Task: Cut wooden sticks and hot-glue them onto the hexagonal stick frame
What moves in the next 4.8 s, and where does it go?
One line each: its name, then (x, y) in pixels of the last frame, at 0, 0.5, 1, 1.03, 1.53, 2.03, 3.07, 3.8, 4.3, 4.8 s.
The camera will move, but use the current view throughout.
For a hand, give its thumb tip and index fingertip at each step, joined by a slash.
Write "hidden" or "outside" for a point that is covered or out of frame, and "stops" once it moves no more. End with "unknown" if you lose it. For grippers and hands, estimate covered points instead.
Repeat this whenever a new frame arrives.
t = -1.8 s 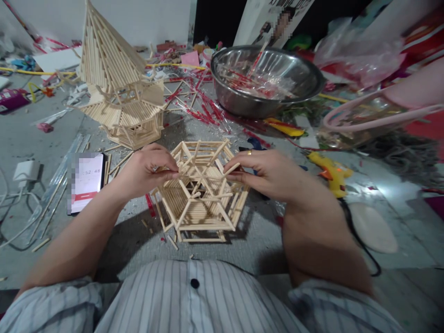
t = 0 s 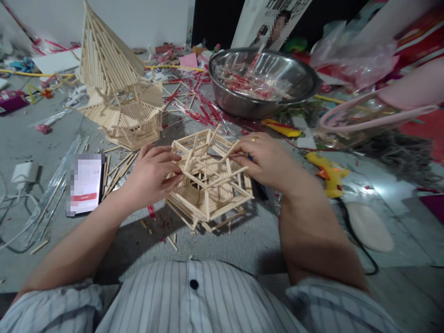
hexagonal wooden stick frame: (210, 180) (208, 179) (204, 183) (206, 185) (194, 189) (184, 203) (188, 175) (190, 170) (193, 170) (198, 170)
left hand: (184, 176)/(179, 178) (180, 172)/(178, 178) (170, 162)/(170, 169) (170, 162)/(169, 169) (154, 162)/(159, 162) (152, 170)/(152, 175) (159, 158)/(161, 161) (157, 149)/(156, 152) (153, 150)/(145, 158) (163, 156)/(159, 161)
right hand: (231, 156)/(227, 161) (261, 142)/(261, 148) unknown

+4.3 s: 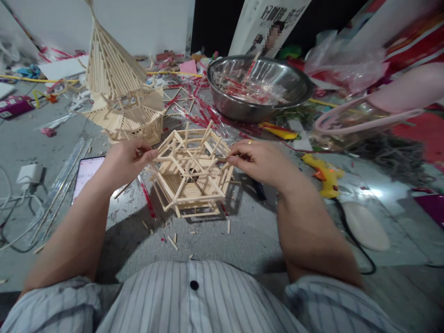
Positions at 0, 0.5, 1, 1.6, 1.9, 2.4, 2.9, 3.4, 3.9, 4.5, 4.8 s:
hexagonal wooden stick frame: (193, 171) (198, 171) (194, 168) (196, 171) (199, 167) (206, 152) (206, 152) (200, 169) (193, 173) (196, 165) (198, 162)
left hand: (155, 151)/(147, 160) (165, 157)/(160, 163) (159, 148)/(162, 141) (169, 166)/(170, 172) (171, 164)/(170, 170) (172, 164)/(173, 163) (171, 162)/(172, 164) (173, 166)/(173, 171) (158, 160)/(157, 160) (161, 151)/(163, 140) (161, 150)/(165, 140)
right hand: (228, 158)/(225, 160) (233, 158)/(232, 160) (224, 191)/(221, 189) (223, 160)/(219, 155) (229, 156)/(225, 158) (242, 149)/(235, 150) (240, 149)/(233, 151) (228, 158)/(224, 158) (228, 154)/(226, 154) (234, 142)/(231, 138) (242, 138)/(233, 124)

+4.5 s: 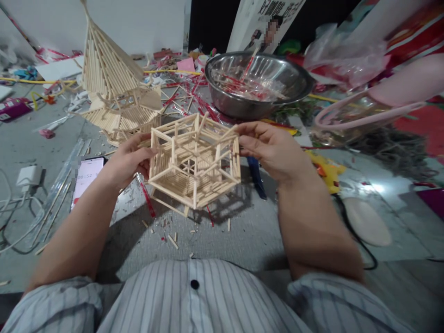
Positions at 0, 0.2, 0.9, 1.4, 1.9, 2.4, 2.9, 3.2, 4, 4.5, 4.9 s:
wooden stick: hidden hidden hidden hidden hidden (174, 166) (203, 176) (209, 169) stops
left hand: (159, 150)/(161, 139) (159, 149)/(163, 139) (139, 168)/(133, 171) (130, 177)/(135, 174) (124, 167)/(135, 160) (166, 169)/(154, 170) (184, 172)/(179, 176) (183, 173)/(188, 169) (185, 179)/(192, 168) stops
right hand: (233, 139)/(230, 136) (240, 136)/(231, 122) (225, 140)/(227, 130) (243, 137)/(241, 129) (255, 137)/(249, 128) (209, 195)/(197, 181) (226, 179)/(219, 184) (235, 171)/(231, 174) (233, 167)/(231, 172) stops

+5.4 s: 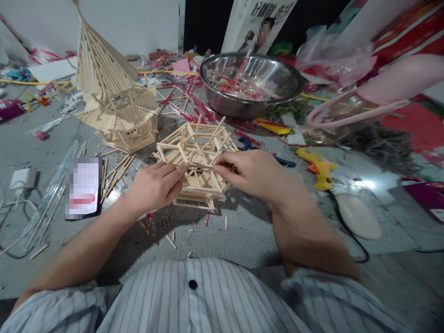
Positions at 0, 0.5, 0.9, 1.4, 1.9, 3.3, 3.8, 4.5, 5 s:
blue cutting pliers: (250, 147) (250, 147) (250, 147) (250, 147) (250, 147) (250, 147) (254, 161) (407, 124) (358, 131)
wooden stick: (202, 166) (201, 166) (201, 165) (201, 165) (200, 166) (196, 196) (196, 187) (226, 201) (257, 215)
left hand: (181, 178)/(188, 166) (182, 178)/(188, 166) (181, 178)/(188, 166) (181, 178)/(188, 166) (178, 177)/(186, 164) (184, 202)/(183, 210) (181, 193)/(182, 202) (216, 205)/(217, 221) (250, 216)/(252, 228)
right hand: (216, 167)/(216, 169) (215, 166)/(216, 171) (214, 167)/(217, 171) (214, 166)/(216, 172) (216, 165)/(219, 172) (209, 194)/(202, 180) (244, 170)/(258, 166) (441, 145)/(400, 167) unknown

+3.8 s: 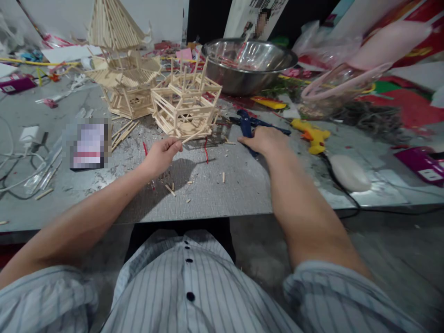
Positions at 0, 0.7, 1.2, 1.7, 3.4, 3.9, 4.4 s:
blue cutting pliers: (250, 125) (367, 30) (326, 25) (358, 28) (267, 88) (218, 122) (206, 130)
wooden stick: (194, 138) (221, 134) (250, 158) (224, 184) (215, 126) (192, 109) (200, 121)
red and clear plastic wrapper: hidden hidden (250, 197) (254, 217) (260, 269) stops
left hand: (180, 145)/(180, 154) (211, 143)/(212, 154) (244, 162)/(245, 169) (215, 183)/(207, 190) (202, 137)/(200, 148) (183, 117)/(185, 131) (192, 125)/(191, 139)
right hand: (240, 138)/(254, 136) (397, 32)/(361, 43) unknown

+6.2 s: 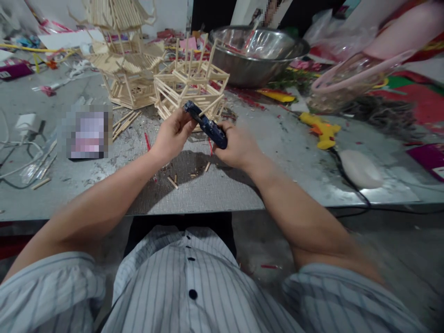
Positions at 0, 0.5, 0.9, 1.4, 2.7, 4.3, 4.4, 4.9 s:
blue cutting pliers: (206, 124) (208, 122) (208, 123) (208, 125) (207, 127) (243, 123) stops
wooden stick: (207, 109) (209, 109) (210, 109) (208, 110) (208, 113) (211, 132) (210, 133) (205, 137)
left hand: (199, 118)/(193, 123) (197, 120)/(196, 127) (200, 117)/(199, 128) (203, 121)/(190, 134) (199, 120)/(196, 135) (197, 141)/(194, 149) (196, 142)/(194, 148) (200, 140)/(196, 149)
right hand: (213, 148)/(211, 129) (214, 149)/(209, 122) (214, 149)/(209, 120) (215, 151)/(206, 121) (214, 150)/(208, 126) unknown

